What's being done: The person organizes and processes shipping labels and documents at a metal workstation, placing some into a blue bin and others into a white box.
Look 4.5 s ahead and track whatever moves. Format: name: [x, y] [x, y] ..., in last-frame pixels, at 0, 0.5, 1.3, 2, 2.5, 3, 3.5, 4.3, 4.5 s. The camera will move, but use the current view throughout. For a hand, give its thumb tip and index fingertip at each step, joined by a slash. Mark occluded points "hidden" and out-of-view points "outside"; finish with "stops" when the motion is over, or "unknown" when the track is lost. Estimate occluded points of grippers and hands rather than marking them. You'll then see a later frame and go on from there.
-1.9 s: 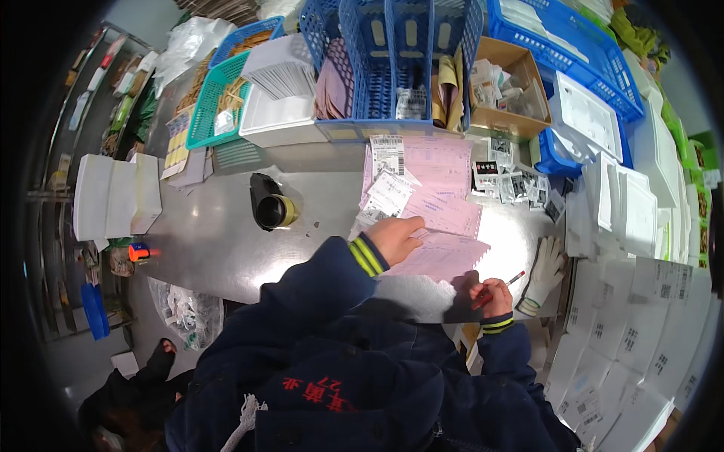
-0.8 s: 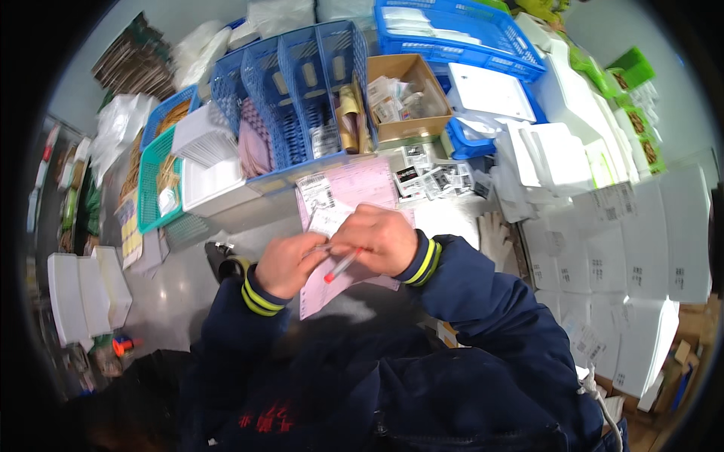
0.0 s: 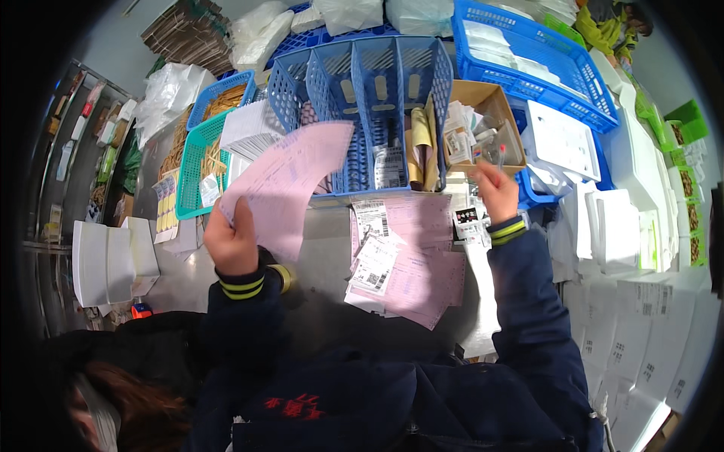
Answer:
red-capped pen: [500, 158] [519, 215] [511, 263] [436, 322] [412, 276] [463, 293] [456, 283] [424, 326] [422, 326]
pink paper sheet: [284, 181] [296, 150] [313, 165] stops
pink form with handwritten shipping label: [407, 279] [407, 279] [407, 279] [407, 279] [405, 276] [429, 281] [424, 275] [411, 299] [411, 301]
left hand: [243, 202]/[240, 195] [268, 159]/[264, 163] [329, 235]/[327, 226] [306, 425]/[313, 423] [279, 407]/[286, 405] [341, 281]/[344, 275] [369, 262]/[365, 251] [388, 324]/[385, 316] [391, 326]/[387, 315]
right hand: [477, 171]/[477, 165] [492, 222]/[488, 215] [491, 268]/[482, 268] [419, 331]/[416, 332] [386, 286]/[395, 281] [434, 298]/[442, 286] [430, 289]/[436, 278] [405, 335]/[411, 315] [402, 335]/[409, 314]

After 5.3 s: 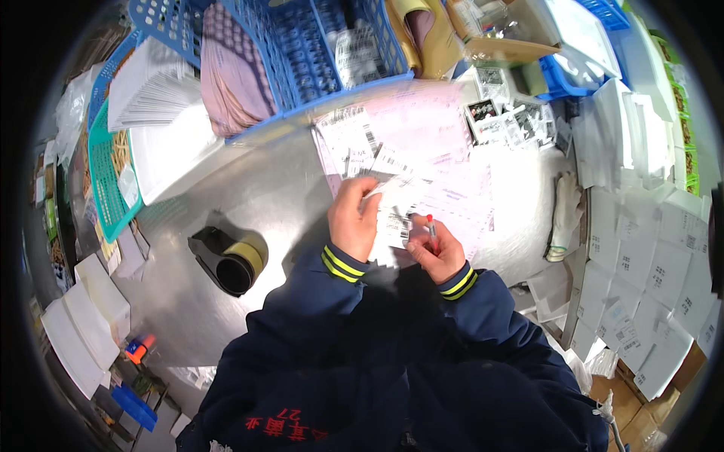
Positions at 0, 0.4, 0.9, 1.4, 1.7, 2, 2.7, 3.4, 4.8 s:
red-capped pen: [432, 232] [485, 140] [438, 70] [458, 117] [479, 80] [518, 105] [555, 190] [540, 156] [537, 180]
pink form with handwritten shipping label: [416, 215] [374, 176] stops
pink form with PA label: hidden hidden outside [402, 9] [416, 49] [437, 118] [414, 259] stops
pink form with blue-stamped label: hidden hidden hidden hidden hidden hidden [416, 13] [459, 12] [470, 213]
left hand: [377, 197]/[372, 184] [377, 131]/[369, 104] [430, 43]/[422, 28] [376, 46]/[378, 18] [382, 87]/[372, 46] [381, 149]/[383, 104] [412, 166]/[415, 141] outside [395, 203]/[395, 196]
right hand: [412, 246]/[418, 221] [455, 145]/[459, 135] [437, 77]/[443, 60] [444, 112]/[447, 92] [477, 91]/[448, 105] [501, 109]/[484, 124] [522, 194]/[524, 186] [499, 157]/[512, 132] [509, 183]/[502, 189]

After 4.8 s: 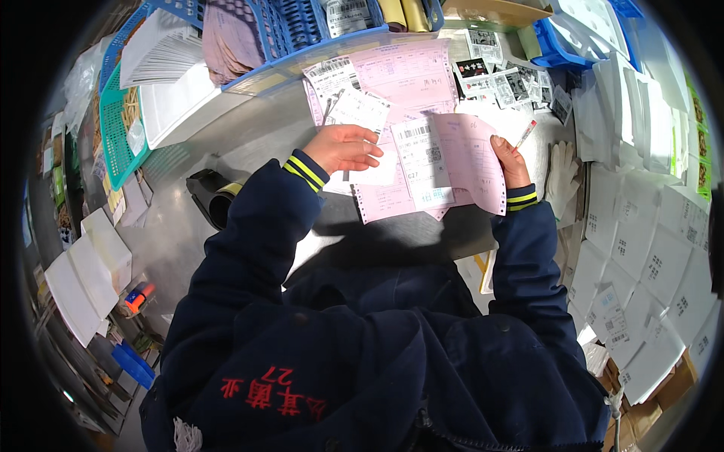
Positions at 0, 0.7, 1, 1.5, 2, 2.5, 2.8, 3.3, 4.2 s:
red-capped pen: [524, 137] [594, 170] [481, 177] [462, 165] [475, 124] [370, 19] outside [565, 62] [502, 178]
pink form with blue-stamped label: [450, 162] [452, 159] [452, 159] [446, 162] [441, 162] [436, 160] stops
pink and yellow form with C812 label: hidden hidden hidden hidden outside outside outside [476, 5] [432, 152]
left hand: [374, 146]/[377, 141] [394, 169]/[392, 158] [394, 170]/[392, 158] [397, 168]/[393, 158] [402, 166]/[401, 171] [393, 151]/[386, 139] [383, 142]/[382, 132] [401, 89]/[398, 67] [412, 153]/[419, 137]
right hand: [494, 137]/[487, 143] [561, 156]/[560, 153] [465, 192]/[465, 176] [437, 182]/[438, 186] [452, 129]/[458, 120] [406, 22]/outside outside [523, 43]/[517, 42] [472, 183]/[470, 181]

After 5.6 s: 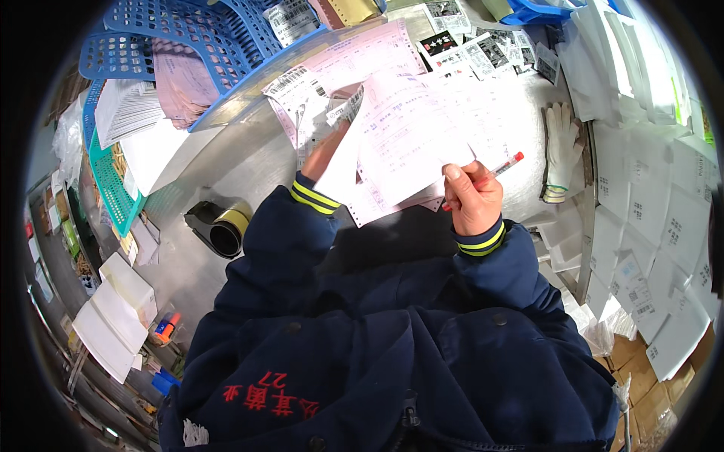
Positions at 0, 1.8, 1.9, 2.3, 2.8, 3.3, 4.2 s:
red-capped pen: [501, 169] [474, 45] [474, 45] [473, 45] [472, 46] [473, 45] [544, 51]
pink and yellow form with C812 label: [343, 158] [408, 208] [407, 208] [408, 208] [408, 207] [408, 207] [416, 235]
pink form with C202 label: [409, 136] [433, 118] [433, 119] [432, 119] [431, 119] [433, 119] [467, 117]
left hand: [350, 133]/[366, 126] [353, 213]/[362, 203] [354, 214]/[362, 204] [354, 213]/[363, 205] [355, 214]/[364, 204] [356, 214]/[364, 204] [361, 257]/[380, 250]
right hand: [450, 168]/[449, 172] [457, 78]/[462, 81] [458, 78]/[466, 82] [457, 79]/[472, 85] [457, 78]/[454, 75] [457, 79]/[452, 75] [521, 86]/[509, 76]

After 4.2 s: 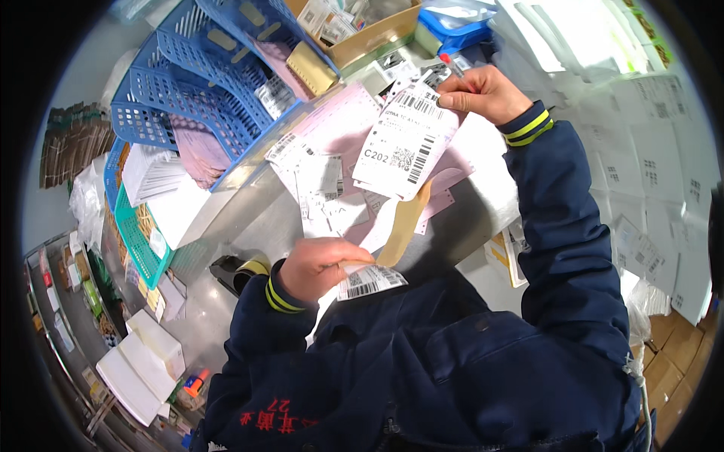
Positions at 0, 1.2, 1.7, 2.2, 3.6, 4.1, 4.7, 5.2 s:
red-capped pen: [454, 68] [558, 425] outside outside outside outside outside outside
pink and yellow form with C812 label: [396, 243] [476, 411] [459, 434] outside outside outside outside outside
pink form with C202 label: [413, 141] [531, 415] outside outside outside outside outside outside
left hand: [354, 268]/[368, 258] [482, 395]/[488, 402] [484, 421]/[483, 420] outside outside outside outside outside
right hand: [443, 102]/[437, 99] [545, 426]/[547, 418] outside outside outside outside outside outside

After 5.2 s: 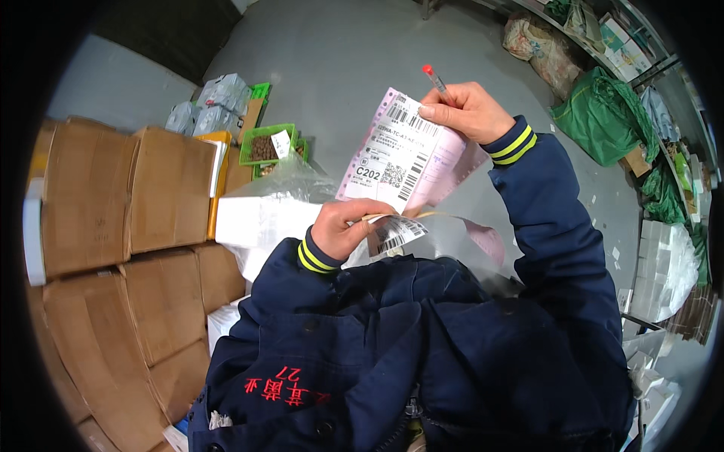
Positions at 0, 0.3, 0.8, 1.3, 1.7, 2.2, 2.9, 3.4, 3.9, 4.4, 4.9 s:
red-capped pen: [438, 82] [406, 11] outside outside outside outside outside [243, 18] [290, 213] [288, 423] outside
pink and yellow form with C812 label: [432, 224] [412, 102] outside outside outside outside outside outside [399, 75] [448, 372] [483, 446]
pink form with C202 label: [407, 156] [386, 53] outside outside outside outside outside [296, 1] [372, 172] [343, 386] outside
left hand: [377, 222]/[387, 213] [359, 99]/[367, 96] [321, 6]/[325, 6] outside outside outside outside outside [461, 74]/[458, 88] [490, 373]/[487, 380] [513, 436]/[512, 442]
right hand: [421, 109]/[419, 118] [393, 24]/[396, 34] outside outside outside outside outside [265, 7]/[270, 14] [320, 186]/[324, 191] [313, 415]/[316, 408] outside

